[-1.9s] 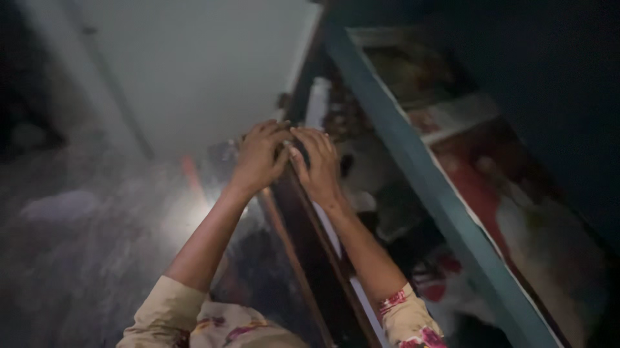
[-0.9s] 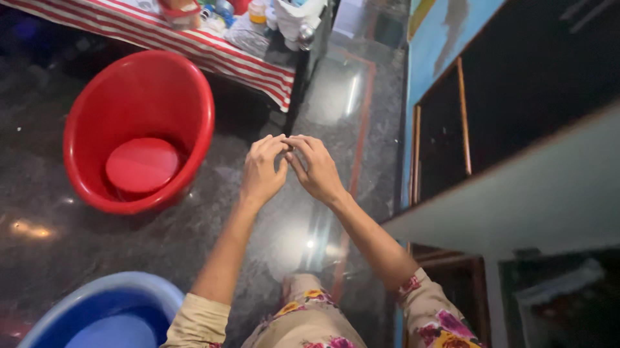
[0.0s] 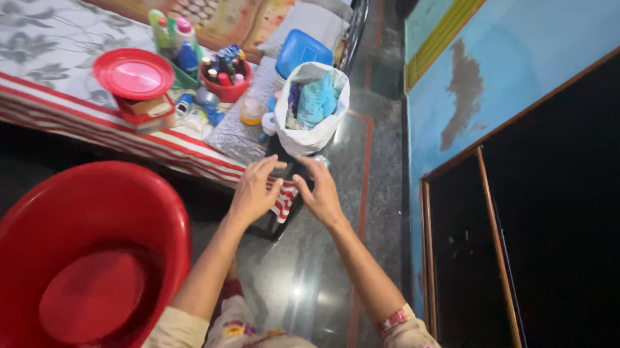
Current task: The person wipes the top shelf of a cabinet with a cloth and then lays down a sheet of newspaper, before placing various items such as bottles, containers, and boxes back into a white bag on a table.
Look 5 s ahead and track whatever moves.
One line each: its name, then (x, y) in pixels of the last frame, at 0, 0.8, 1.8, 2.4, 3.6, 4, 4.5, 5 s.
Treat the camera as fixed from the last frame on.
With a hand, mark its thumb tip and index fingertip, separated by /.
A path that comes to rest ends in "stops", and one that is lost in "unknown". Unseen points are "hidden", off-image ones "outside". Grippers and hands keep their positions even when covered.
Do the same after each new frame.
white woven bag: (310, 111) (316, 130) (310, 119) (314, 112) (315, 102) (312, 96) (307, 80) (307, 80)
light blue knotted plastic bag: (317, 100) (316, 90) (308, 38) (305, 34) stops
stack of clear and dark cases: hidden hidden (316, 74) (316, 74) (320, 68) (347, 77) (339, 69) (253, 74)
left hand: (281, 182)/(281, 163) (293, 96)/(296, 71) (294, 85)/(300, 62) (292, 82)/(302, 57) (288, 84)/(293, 53) (296, 83)/(298, 55) (320, 65)/(308, 53) (247, 75)/(250, 76)
right hand: (296, 179)/(299, 158) (310, 112)/(329, 89) (313, 38)/(313, 25) (322, 84)/(323, 86) (309, 93)/(348, 67) (364, 79)/(371, 82) (374, 80)/(355, 70) (269, 75)/(273, 69)

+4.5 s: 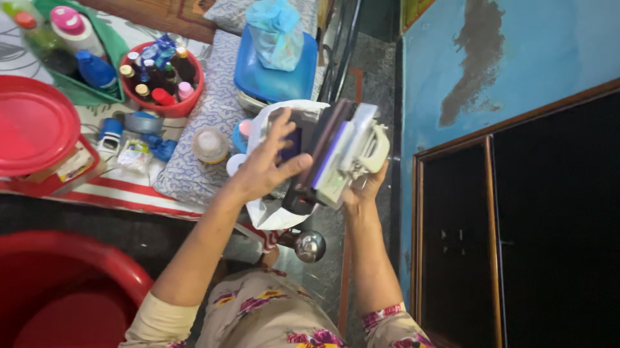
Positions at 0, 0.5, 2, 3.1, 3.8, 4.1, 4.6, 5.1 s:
stack of clear and dark cases: (336, 155) (201, 178) (155, 148) (144, 151) stops
clear plastic wrapper: (280, 186) (280, 186) (280, 186) (280, 186) (289, 176) (334, 140) (283, 106) (257, 132)
left hand: (306, 160)/(284, 110) (187, 187)/(195, 154) (154, 146)/(129, 153) (169, 143)/(154, 133) (233, 156)/(251, 122) (246, 152)/(256, 113) (259, 136)/(263, 111) (262, 169)/(234, 145)
right hand: (387, 162)/(357, 129) (224, 163)/(231, 124) (205, 169)/(202, 141) (271, 152)/(265, 144) (305, 163)/(299, 154) (332, 126)/(332, 114) (307, 129)/(306, 84) (287, 173)/(289, 139)

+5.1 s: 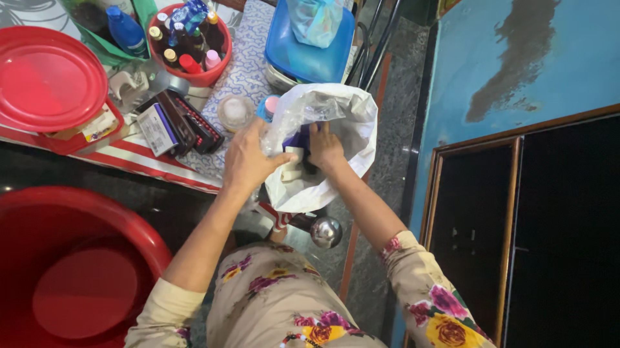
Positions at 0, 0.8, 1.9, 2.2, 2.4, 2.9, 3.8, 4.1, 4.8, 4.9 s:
clear plastic wrapper: (291, 118) (237, 130) (244, 142) (248, 142) (246, 141) (253, 138) (228, 133) (200, 129) (121, 132) (126, 114)
dark cylinder with round metal top: (310, 162) (269, 118) (280, 142) (284, 139) (284, 139) (286, 142) (263, 151) (241, 161) (143, 113) (148, 99)
bunch of purple, blue and white boxes: (296, 143) (296, 143) (300, 162) (301, 172) (291, 172) (307, 144) (303, 152) (326, 152) (183, 113) (190, 111)
left hand: (291, 156)/(265, 130) (272, 140)/(259, 121) (271, 161)/(262, 143) (275, 158)/(267, 140) (274, 158)/(265, 140) (277, 161)/(270, 141) (264, 164)/(255, 135) (250, 166)/(242, 133) (145, 134)/(128, 124) (148, 121)/(125, 112)
right hand: (310, 160)/(315, 126) (308, 117)/(312, 111) (289, 174)/(301, 138) (287, 191)/(281, 159) (282, 192)/(281, 153) (306, 126)/(308, 129) (300, 143)/(304, 130) (337, 138)/(330, 120) (186, 93)/(195, 90) (189, 92)/(201, 90)

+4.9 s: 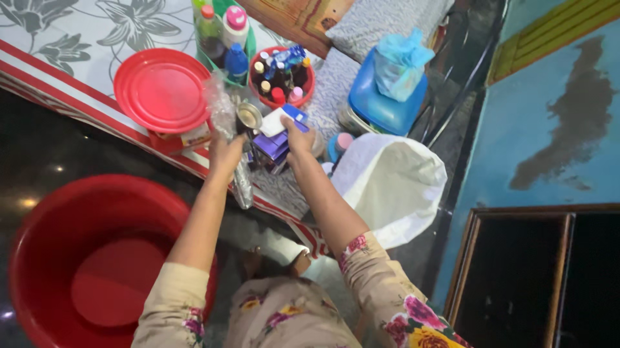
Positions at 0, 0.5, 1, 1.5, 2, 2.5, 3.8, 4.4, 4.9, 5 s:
white woven bag: (390, 189) (390, 189) (390, 189) (390, 189) (386, 196) (433, 248) (362, 270) (396, 297) (555, 320) (530, 312)
clear plastic wrapper: (226, 126) (260, 96) (247, 112) (249, 120) stops
dark cylinder with round metal top: (248, 117) (277, 97) hidden hidden hidden (289, 118) stops
left hand: (244, 136)/(225, 124) (263, 103)/(257, 84) (270, 117)/(254, 74) (312, 128)/(307, 103) (414, 231)/(414, 219) (405, 281)/(413, 280) (346, 268)/(343, 260) (365, 300)/(362, 295) (375, 235)/(375, 233) (370, 225)/(371, 222)
right hand: (282, 117)/(289, 117) (282, 110)/(288, 111) (287, 114)/(302, 111) (316, 137)/(328, 116) (420, 214)/(439, 201) (471, 288)/(472, 278) (425, 312)/(433, 298) (462, 288)/(480, 267) outside/(617, 341) (536, 347)/(588, 329)

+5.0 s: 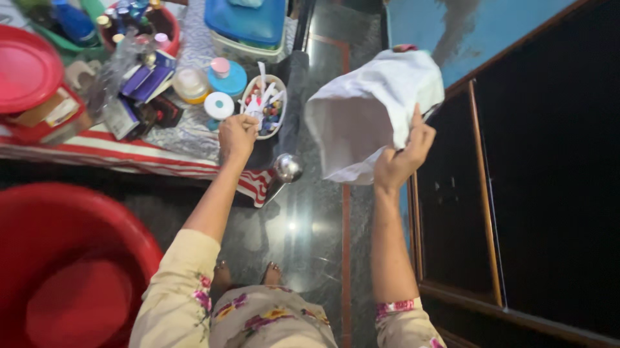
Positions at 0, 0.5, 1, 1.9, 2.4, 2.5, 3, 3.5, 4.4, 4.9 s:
white woven bag: (373, 114) (352, 122) (361, 114) (401, 162) (375, 139) (370, 137) (360, 129) (357, 129) (375, 150) (373, 152)
left hand: (257, 126)/(257, 123) (258, 104)/(263, 99) (353, 115)/(361, 115) (376, 147)/(378, 141) (330, 102)/(340, 99) (322, 105)/(338, 99) (304, 98)/(320, 96) (353, 116)/(376, 116) (333, 123)/(340, 122) (322, 123)/(331, 126)
right hand: (397, 147)/(419, 105) (391, 140)/(405, 113) (357, 174)/(378, 141) (511, 157)/(501, 162) (417, 209)/(468, 162) (423, 195)/(435, 172) (484, 199)/(495, 185) (381, 195)/(424, 166) (427, 216)/(423, 207) (424, 212)/(424, 199)

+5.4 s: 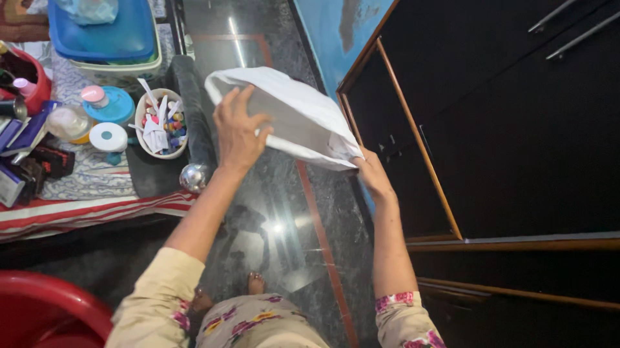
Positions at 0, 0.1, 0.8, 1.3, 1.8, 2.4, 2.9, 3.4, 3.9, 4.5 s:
white woven bag: (289, 116) (288, 115) (270, 103) (288, 151) (231, 143) (70, 180) (106, 165) (113, 122) (110, 78) (125, 60)
left hand: (270, 131)/(270, 120) (270, 135)/(274, 121) (291, 116)/(310, 105) (241, 115)/(271, 94) (153, 132)/(170, 120) (16, 205)/(6, 150) outside outside/(2, 133) (80, 119)/(64, 91) (59, 95)/(63, 58)
right hand: (353, 160)/(342, 151) (356, 157)/(345, 143) (330, 151)/(321, 139) (294, 174)/(287, 162) (298, 135)/(301, 118) (176, 178)/(168, 111) (190, 88)/(175, 73) (217, 48)/(213, 48) (145, 30)/(135, 15) (143, 41)/(126, 19)

